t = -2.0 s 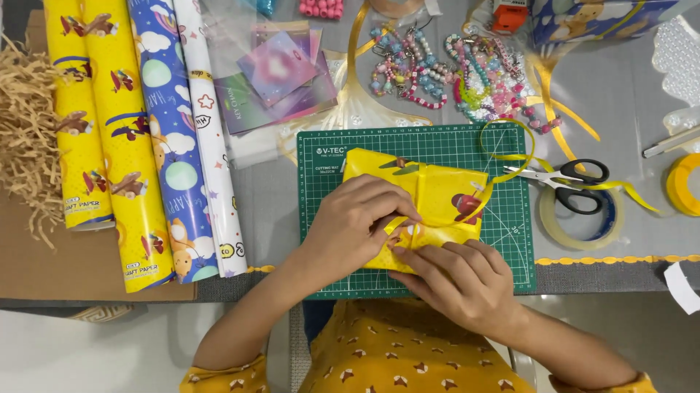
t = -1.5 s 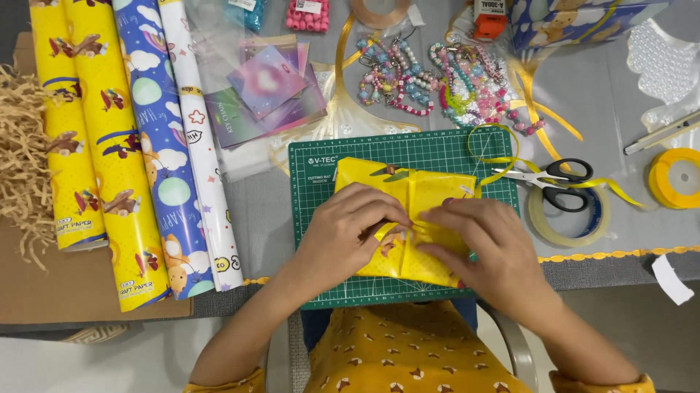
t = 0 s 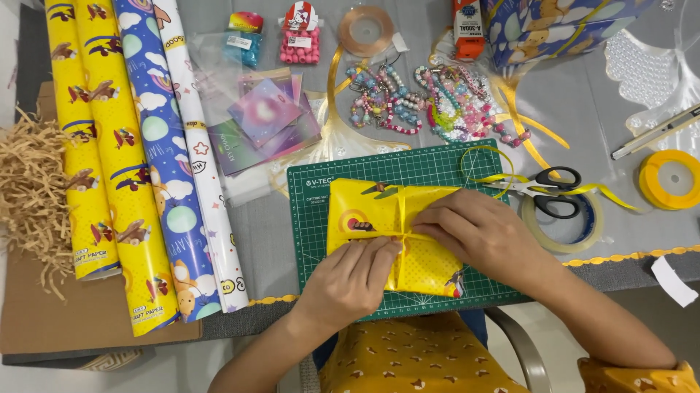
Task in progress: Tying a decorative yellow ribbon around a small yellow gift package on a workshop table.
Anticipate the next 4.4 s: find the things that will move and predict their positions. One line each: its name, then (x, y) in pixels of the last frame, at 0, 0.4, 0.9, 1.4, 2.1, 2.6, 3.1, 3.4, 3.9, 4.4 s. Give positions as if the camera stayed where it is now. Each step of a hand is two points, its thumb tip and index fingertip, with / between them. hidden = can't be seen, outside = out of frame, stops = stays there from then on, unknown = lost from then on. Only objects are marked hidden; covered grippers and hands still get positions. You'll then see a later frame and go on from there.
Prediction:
small yellow gift package: (396, 237) (396, 238) (388, 229) (394, 229) (383, 215) (399, 265) (391, 264) (393, 263) (409, 260) (418, 256)
yellow satin ribbon: (402, 235) (398, 235) (400, 229) (400, 231) (388, 213) (404, 234) (398, 231) (397, 235) (405, 249) (415, 250)
left hand: (397, 248)/(391, 247) (400, 246)/(384, 255) (383, 222)/(390, 205) (383, 213)/(391, 214) (372, 211)/(374, 200) (386, 263)/(401, 256) (387, 240)/(401, 241) (384, 239)/(392, 241) (398, 268)/(395, 257) (403, 234)/(393, 233)
right hand: (424, 229)/(420, 221) (398, 219)/(403, 215) (425, 242)/(417, 237) (420, 245)/(416, 239) (422, 211)/(413, 202) (398, 221)/(390, 217) (412, 234)/(414, 228) (387, 259)/(412, 244) (416, 244)/(420, 238) (435, 263)/(433, 258)

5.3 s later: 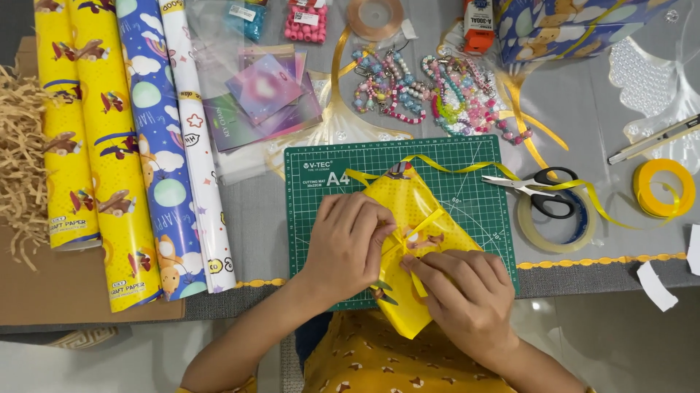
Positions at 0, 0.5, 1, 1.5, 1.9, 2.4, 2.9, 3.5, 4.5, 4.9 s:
small yellow gift package: (409, 247) (409, 246) (410, 246) (406, 246) (402, 245) (404, 248) (403, 249) (401, 249) (402, 230) (396, 231)
yellow satin ribbon: (404, 242) (403, 243) (405, 245) (397, 244) (392, 240) (396, 242) (388, 241) (388, 241) (391, 225) (385, 228)
left hand: (385, 223)/(386, 227) (383, 224)/(388, 230) (369, 230)/(391, 229) (364, 243)/(377, 238) (377, 221)/(379, 226) (413, 235)/(371, 229) (385, 244)/(373, 242) (375, 233)/(379, 247) (376, 216)/(382, 223) (373, 219)/(379, 229)
right hand: (423, 266)/(411, 264) (409, 266)/(407, 271) (415, 273)/(406, 272) (412, 274)/(406, 267) (410, 265)/(404, 260) (423, 262)/(409, 265) (414, 268)/(409, 266) (418, 265)/(411, 266) (411, 253)/(408, 251) (415, 238)/(410, 243)

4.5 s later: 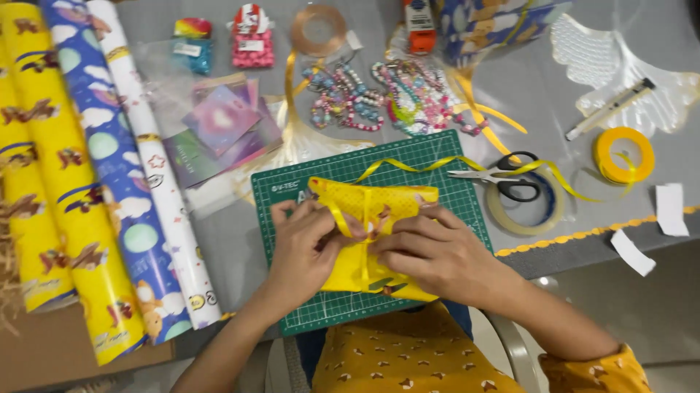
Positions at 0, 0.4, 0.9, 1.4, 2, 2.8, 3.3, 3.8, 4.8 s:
left hand: (350, 227)/(356, 233) (346, 231)/(353, 241) (347, 243)/(345, 244) (347, 233)/(348, 246) (339, 232)/(336, 248) (354, 238)/(345, 243) (355, 239)/(344, 244) (356, 243)/(346, 242) (355, 241)/(353, 236)
right hand: (383, 261)/(382, 259) (390, 244)/(386, 249) (391, 248)/(388, 249) (465, 201)/(469, 203) (411, 231)/(385, 218) (382, 238)/(372, 229) (370, 231)/(360, 221) (364, 237)/(359, 226) (372, 231)/(366, 221)

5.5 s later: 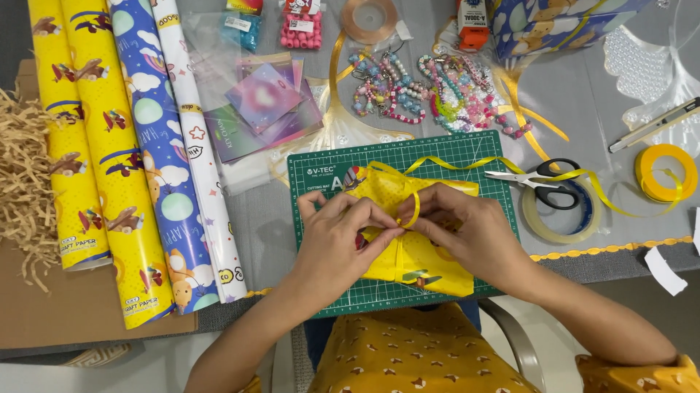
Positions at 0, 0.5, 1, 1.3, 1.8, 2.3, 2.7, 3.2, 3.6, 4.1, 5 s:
left hand: (395, 233)/(387, 226) (395, 233)/(386, 222) (393, 236)/(378, 210) (398, 240)/(378, 207) (396, 244)/(379, 216) (394, 238)/(375, 216) (394, 234)/(378, 204) (400, 238)/(396, 225) (408, 238)/(401, 223) (410, 239)/(402, 228) (416, 241)/(401, 226)
right hand: (411, 228)/(404, 209) (413, 233)/(409, 221) (412, 235)/(412, 228) (414, 240)/(415, 229) (414, 243)/(421, 223) (414, 241)/(430, 239) (413, 238)/(438, 251) (424, 244)/(427, 242) (431, 247)/(435, 247) (435, 257)/(438, 253) (429, 249)/(433, 249)

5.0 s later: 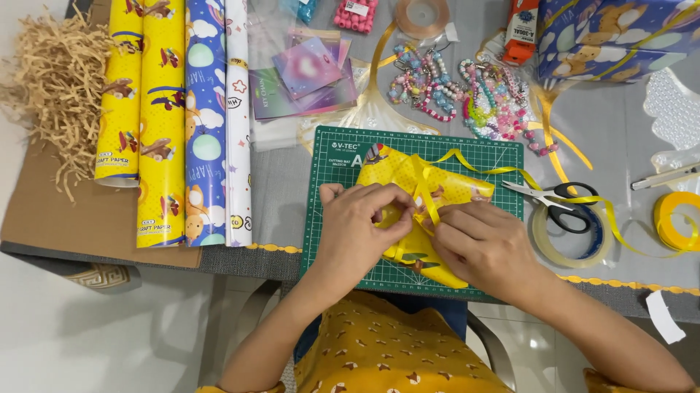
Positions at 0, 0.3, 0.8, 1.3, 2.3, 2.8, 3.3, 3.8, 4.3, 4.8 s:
yellow satin ribbon: (423, 210) (418, 211) (420, 212) (433, 199) (426, 194) (429, 192) (425, 201) stops
black-handled scissors: (553, 199) (553, 199) (553, 199) (553, 199) (557, 202) (628, 169) (680, 170) (476, 231) (473, 224) (475, 221)
left hand: (421, 221)/(410, 205) (411, 210)/(401, 199) (411, 212)/(403, 201) (439, 225)/(431, 210) (432, 179)/(420, 185) (430, 187)/(422, 180) (437, 187)/(431, 183) (431, 179)/(435, 181) (438, 183)/(441, 184) (441, 181)/(442, 184)
right hand: (431, 238)/(435, 237) (433, 239)/(439, 245) (442, 240)/(457, 255) (543, 210)/(549, 200) (594, 217)/(561, 193) (660, 179)/(622, 163) (656, 209)/(668, 149) (485, 253)/(466, 212) (481, 240)/(457, 205) (484, 238)/(460, 206)

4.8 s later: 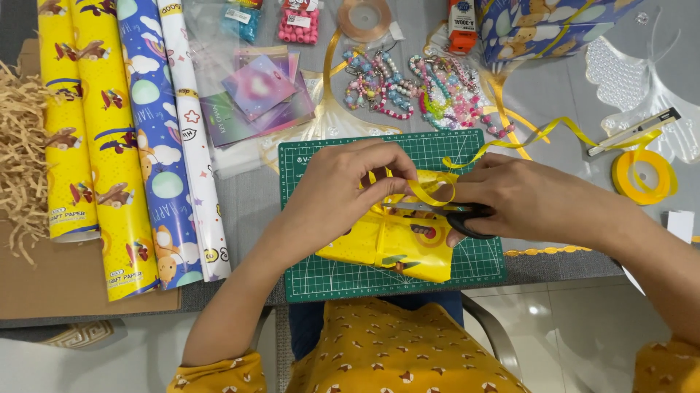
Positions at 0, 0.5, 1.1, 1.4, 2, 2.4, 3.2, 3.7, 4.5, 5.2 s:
yellow satin ribbon: (392, 202) (424, 189) (416, 199) (389, 209) stops
black-handled scissors: (448, 212) (608, 198) (642, 157) (574, 188) (565, 185) stops
left hand: (406, 180)/(408, 183) (451, 186)/(433, 180) (420, 208)/(413, 194) (340, 240)/(335, 230) (384, 221)/(385, 214) (377, 212)/(375, 213) (349, 233)/(366, 233) (360, 214)/(361, 209) (358, 224)/(379, 203) (378, 203)/(381, 196)
right hand: (460, 227)/(432, 199) (553, 238)/(561, 185) (607, 158)/(637, 142) (586, 186)/(594, 175) (407, 221)/(404, 207) (403, 222)/(402, 213) (401, 219)/(390, 207) (397, 220)/(395, 211) (402, 217)/(398, 211) (395, 231)/(391, 230)

